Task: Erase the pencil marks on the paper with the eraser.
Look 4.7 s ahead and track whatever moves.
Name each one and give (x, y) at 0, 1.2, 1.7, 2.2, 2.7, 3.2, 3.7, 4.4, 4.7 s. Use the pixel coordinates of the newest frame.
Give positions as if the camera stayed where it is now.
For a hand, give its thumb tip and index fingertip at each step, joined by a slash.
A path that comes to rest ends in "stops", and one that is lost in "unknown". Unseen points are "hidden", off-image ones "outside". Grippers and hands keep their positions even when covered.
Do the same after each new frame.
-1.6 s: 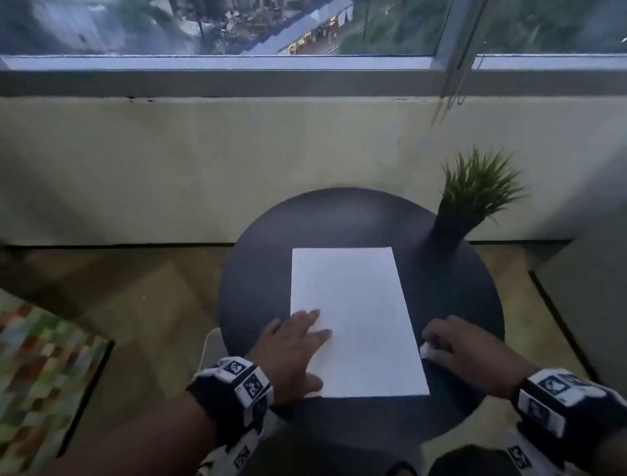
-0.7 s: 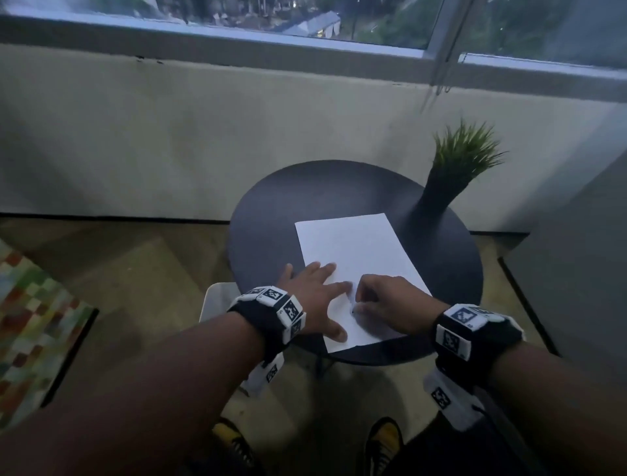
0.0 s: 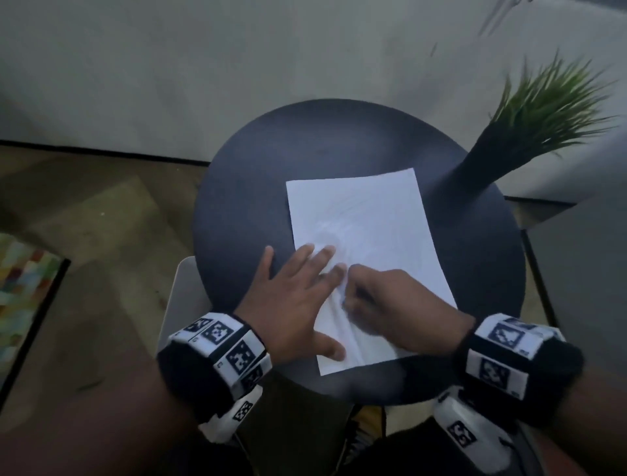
white sheet of paper: (370, 265) (363, 281) (363, 282) (361, 283) (365, 290) (363, 290) (364, 295) stops
left hand: (347, 347)/(344, 259) (345, 363)/(336, 271) (340, 367)/(336, 271) (341, 369)/(342, 278) (336, 374)/(346, 284) (335, 376)/(347, 285) (331, 380)/(353, 292) (356, 379)/(354, 293) (351, 388)/(363, 300)
right hand: (348, 302)/(357, 299) (344, 304)/(348, 301) (331, 346)/(334, 342) (362, 295)/(371, 297) (337, 355)/(338, 336) (364, 302)/(371, 302) (343, 361)/(345, 352) (374, 305)/(382, 303) (370, 333)/(368, 330)

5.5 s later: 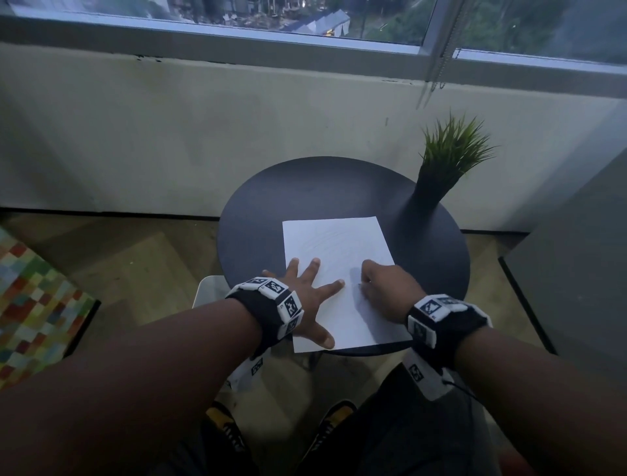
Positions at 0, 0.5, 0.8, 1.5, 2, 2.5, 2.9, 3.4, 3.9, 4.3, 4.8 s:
left hand: (333, 345)/(341, 279) (352, 334)/(341, 281) (345, 343)/(347, 278) (344, 344)/(346, 277) (344, 344)/(346, 275) (344, 345)/(352, 278) (342, 346)/(355, 282) (355, 347)/(351, 282) (345, 350)/(356, 283) (345, 349)/(356, 282) (344, 350)/(362, 286)
right hand: (363, 282)/(368, 284) (370, 281)/(376, 280) (346, 311)/(344, 309) (336, 305)/(336, 302) (365, 279)/(371, 279) (342, 326)/(341, 319) (351, 319)/(348, 314) (358, 295)/(366, 293) (352, 320)/(348, 317) (353, 303)/(353, 305) (363, 299)/(367, 299)

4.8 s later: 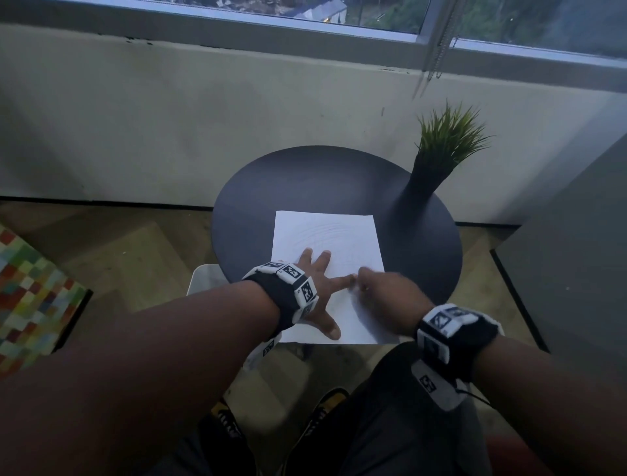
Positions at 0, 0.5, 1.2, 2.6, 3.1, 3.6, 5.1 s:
white sheet of paper: (329, 272) (330, 271) (329, 274) (324, 286) (321, 292) (323, 291) (327, 290)
left hand: (338, 336)/(356, 273) (336, 336)/(354, 273) (351, 337)/(360, 273) (352, 315)/(353, 267) (346, 331)/(354, 270) (352, 333)/(354, 266) (349, 331)/(346, 264)
right hand: (357, 286)/(361, 286) (350, 303)/(348, 302) (365, 284)/(368, 287) (373, 276)/(377, 275) (354, 310)/(350, 308) (363, 281)/(363, 281) (351, 305)/(352, 303)

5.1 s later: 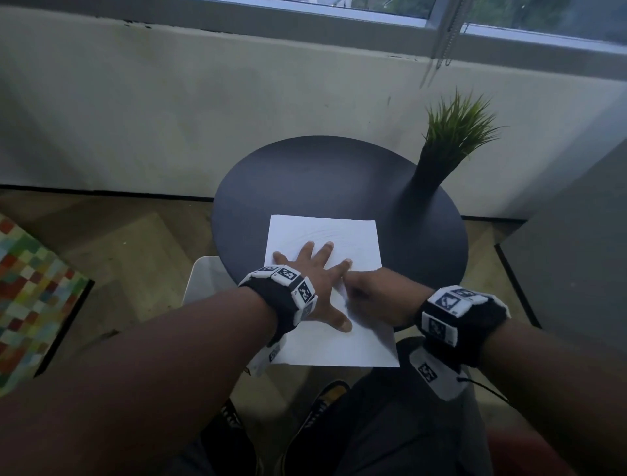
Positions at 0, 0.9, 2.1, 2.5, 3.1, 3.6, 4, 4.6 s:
left hand: (351, 326)/(348, 258) (355, 324)/(349, 256) (355, 324)/(349, 256) (355, 324)/(349, 256) (355, 324)/(354, 259) (356, 325)/(353, 259) (354, 325)/(347, 255) (328, 326)/(335, 261)
right hand: (353, 300)/(354, 298) (365, 272)/(372, 270) (366, 266)/(370, 266) (375, 267)/(374, 264) (359, 298)/(360, 299) (367, 270)/(370, 269) (355, 271)/(357, 271) (364, 270)/(368, 270)

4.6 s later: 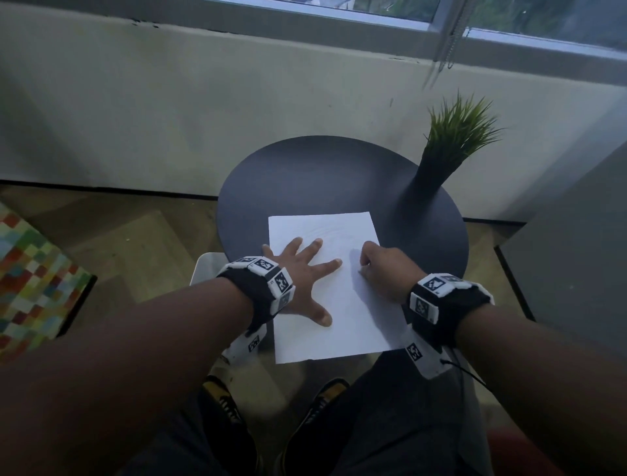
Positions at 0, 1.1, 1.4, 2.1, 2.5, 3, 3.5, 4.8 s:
white sheet of paper: (333, 280) (332, 280) (334, 279) (334, 278) (333, 278) (345, 268) stops
right hand: (366, 267)/(370, 266) (356, 264)/(359, 266) (356, 281)/(354, 281) (356, 293)/(356, 295) (363, 297)/(364, 298) (357, 292)/(357, 292) (336, 299)/(339, 301) (351, 265)/(352, 265)

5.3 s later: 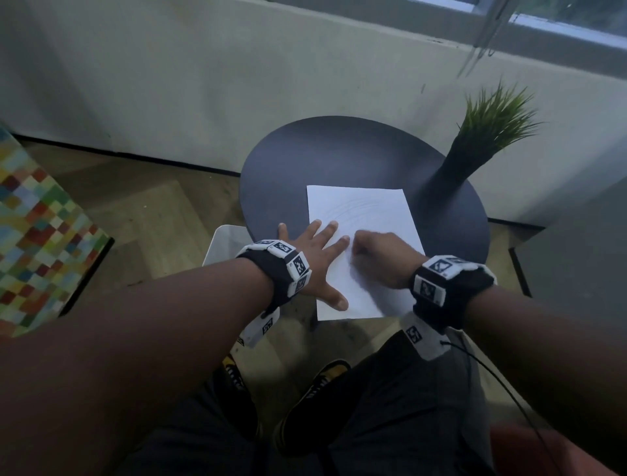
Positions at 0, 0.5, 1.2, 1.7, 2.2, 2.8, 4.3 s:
white sheet of paper: (364, 248) (366, 248) (377, 256) (378, 260) stops
left hand: (347, 305)/(346, 236) (346, 306)/(347, 237) (336, 295)/(330, 231) (336, 292)/(331, 234) (334, 296)/(337, 236) (334, 299)/(346, 237) (331, 298)/(350, 237)
right hand: (358, 253)/(357, 255) (347, 289)/(347, 287) (366, 263)/(366, 262) (342, 256)/(342, 260) (338, 272)/(336, 273) (355, 253)/(352, 256) (345, 267)/(343, 268)

